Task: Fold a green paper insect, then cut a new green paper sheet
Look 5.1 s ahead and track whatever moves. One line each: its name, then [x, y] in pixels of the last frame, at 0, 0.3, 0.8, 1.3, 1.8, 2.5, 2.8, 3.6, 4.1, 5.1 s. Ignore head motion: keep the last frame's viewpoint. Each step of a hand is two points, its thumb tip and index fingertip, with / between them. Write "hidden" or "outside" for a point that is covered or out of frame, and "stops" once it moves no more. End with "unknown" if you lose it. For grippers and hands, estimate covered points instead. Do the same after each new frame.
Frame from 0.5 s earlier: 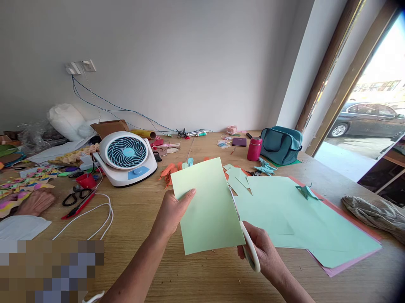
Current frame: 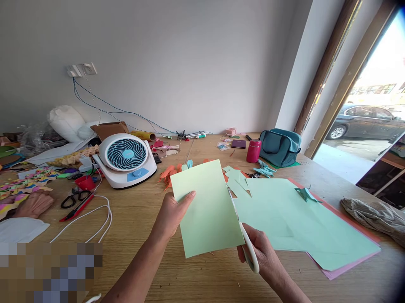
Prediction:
light green paper sheet: [207, 209] [207, 210] [208, 212] [208, 212] [203, 208] [206, 223] [212, 229] [216, 238] [225, 240] [223, 244]
white-handled scissors: [244, 234] [244, 235] [244, 234] [245, 229] [264, 212] [290, 223] [280, 236] stops
right hand: [235, 229]/[241, 250] [235, 233]/[239, 250] [236, 232]/[239, 248] [237, 225]/[241, 241] [264, 214]/[268, 220] [295, 220]/[297, 221] [277, 212]/[279, 207] [233, 230]/[235, 235] [239, 224]/[239, 227] [243, 219]/[248, 224]

